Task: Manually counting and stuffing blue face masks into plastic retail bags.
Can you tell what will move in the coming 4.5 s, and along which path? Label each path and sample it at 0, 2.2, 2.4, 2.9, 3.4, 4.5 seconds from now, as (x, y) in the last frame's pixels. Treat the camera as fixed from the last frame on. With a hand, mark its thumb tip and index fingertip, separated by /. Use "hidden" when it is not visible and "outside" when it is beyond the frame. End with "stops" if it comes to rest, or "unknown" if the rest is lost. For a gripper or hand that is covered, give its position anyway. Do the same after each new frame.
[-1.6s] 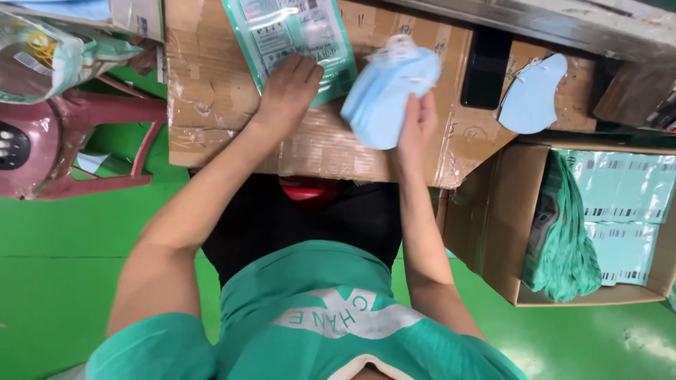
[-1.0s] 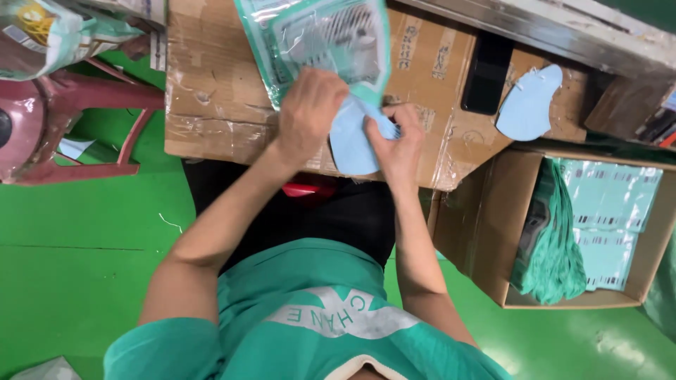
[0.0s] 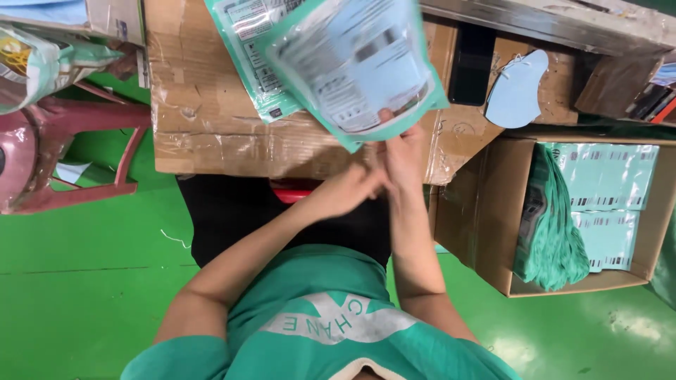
stack of blue face masks: hidden hidden (426, 105) (378, 112) (346, 103) (365, 90)
green and clear plastic retail bag: (251, 47) (251, 47) (251, 47) (251, 47) (251, 47) (321, 58)
right hand: (387, 119)/(383, 112) (495, 109)/(555, 81) (416, 112)/(445, 87) (371, 137)/(399, 95) (379, 94)/(384, 74) (383, 126)/(381, 109)

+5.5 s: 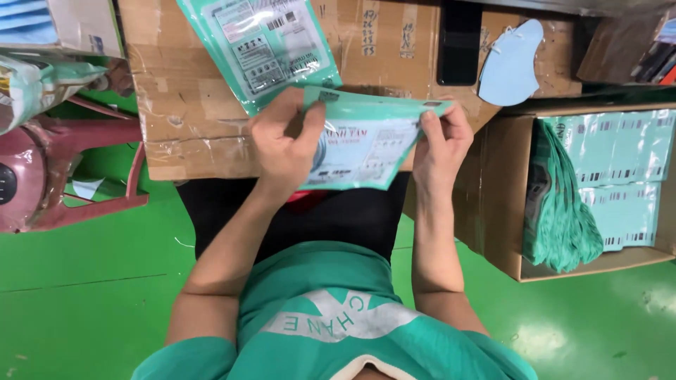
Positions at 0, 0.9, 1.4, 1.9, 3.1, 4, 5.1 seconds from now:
stack of blue face masks: (354, 151) (444, 170) hidden hidden hidden hidden hidden
green and clear plastic retail bag: (364, 139) (447, 167) hidden hidden hidden hidden hidden
stack of blue face masks: hidden hidden hidden (418, 83) (371, 110) (327, 111) (343, 71)
green and clear plastic retail bag: (264, 44) (264, 44) (264, 44) (264, 44) (264, 44) (259, 54) (326, 71)
left hand: (320, 105)/(320, 102) (456, 148)/(449, 136) (471, 23)/outside (429, 126)/(441, 118) (352, 131)/(333, 80) (302, 106)/(299, 94) (340, 126)/(336, 114)
right hand: (426, 111)/(428, 108) (476, 166)/(470, 149) outside (430, 107)/(451, 69) (391, 120)/(395, 92) (341, 100)/(343, 85) (363, 121)/(353, 118)

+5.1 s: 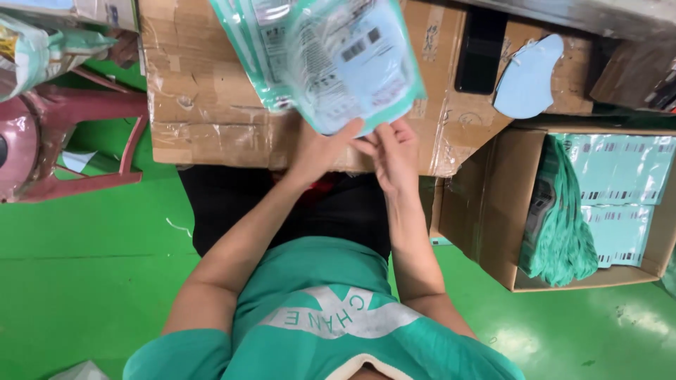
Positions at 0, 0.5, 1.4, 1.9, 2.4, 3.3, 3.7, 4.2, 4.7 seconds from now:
stack of blue face masks: (364, 65) (371, 97) (382, 157) hidden hidden hidden hidden hidden hidden
green and clear plastic retail bag: (354, 63) (364, 119) (408, 150) hidden hidden hidden hidden hidden hidden
stack of blue face masks: hidden hidden hidden hidden hidden (406, 116) (390, 130) (387, 110) (347, 103)
green and clear plastic retail bag: (266, 42) (266, 42) (266, 42) (266, 42) (266, 42) (266, 42) (266, 42) (266, 42) (302, 35)
left hand: (356, 122)/(353, 108) (383, 127)/(383, 102) (381, 132)/(379, 126) unknown
right hand: (379, 119)/(369, 115) (400, 128)/(411, 113) (408, 127)/(412, 119) outside (499, 95)/(579, 64) (386, 139)/(453, 80) (373, 138)/(435, 83) (404, 122)/(417, 94) (367, 98)/(371, 80)

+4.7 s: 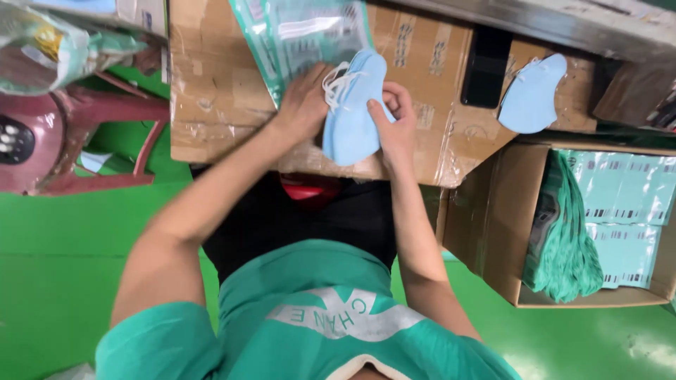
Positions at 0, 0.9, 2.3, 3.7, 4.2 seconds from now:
stack of blue face masks: (354, 108) (393, 111) (406, 163) hidden hidden
green and clear plastic retail bag: (315, 40) (367, 66) (428, 154) hidden hidden
left hand: (326, 101)/(338, 84) (372, 117)/(368, 99) (386, 128)/(382, 121) unknown
right hand: (374, 104)/(379, 87) (404, 110)/(421, 94) (473, 129)/(472, 131) (483, 105)/(541, 70) (392, 149)/(436, 95)

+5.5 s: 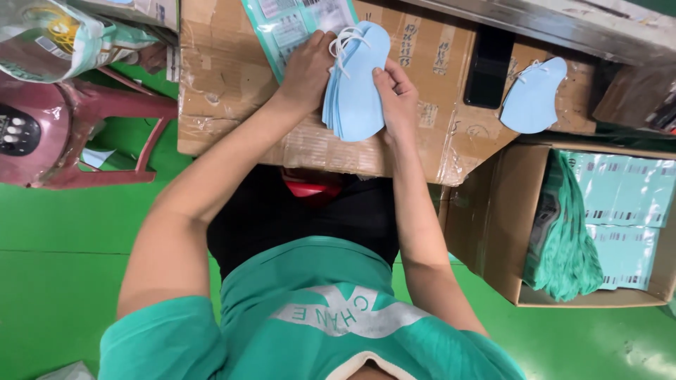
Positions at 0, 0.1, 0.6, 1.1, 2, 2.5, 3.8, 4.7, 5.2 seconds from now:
stack of blue face masks: (356, 82) (359, 90) (379, 117) (377, 96) (396, 128) (400, 155) hidden hidden hidden
green and clear plastic retail bag: (298, 23) (303, 33) (363, 48) (354, 49) (418, 113) (426, 141) hidden hidden hidden
stack of blue face masks: hidden hidden hidden hidden hidden hidden hidden (413, 134) (395, 80)
left hand: (338, 69)/(340, 51) (342, 72)/(345, 60) (370, 127)/(374, 117) (361, 103)/(353, 87) (368, 111)/(373, 102) (376, 123)/(377, 116) unknown
right hand: (376, 72)/(372, 60) (377, 75)/(377, 63) (393, 109)/(403, 98) (389, 126)/(389, 114) (445, 130)/(454, 117) (454, 125)/(453, 126) (473, 99)/(526, 63) (403, 143)/(436, 99) (402, 89)/(419, 66)

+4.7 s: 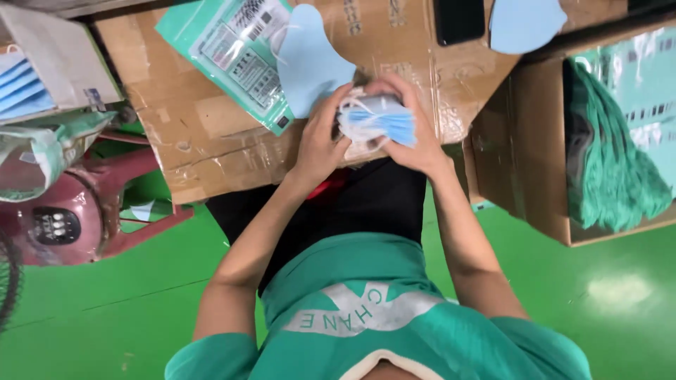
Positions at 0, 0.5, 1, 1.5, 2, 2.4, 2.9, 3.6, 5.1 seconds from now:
stack of blue face masks: (377, 121) (347, 68) (375, 109) (405, 63) (332, 78) (330, 100) (339, 113) (321, 82) (359, 157)
green and clear plastic retail bag: (235, 53) (235, 53) (235, 53) (235, 53) (235, 53) (235, 53) (279, 51) (273, 40) (361, 152)
left hand: (363, 133)/(344, 87) (319, 85)/(312, 70) (369, 123)/(331, 58) (297, 108)/(297, 91) (309, 108)/(308, 94) (308, 107)/(301, 78) (315, 111)/(313, 106) (300, 98)/(289, 83) (330, 132)/(327, 123)
right hand: (370, 134)/(384, 79) (355, 75)/(366, 42) (364, 125)/(395, 57) (423, 72)/(429, 51) (353, 68)/(344, 51) (341, 89)/(341, 69) (348, 100)/(357, 83) (350, 108)/(342, 101) (397, 107)/(397, 103)

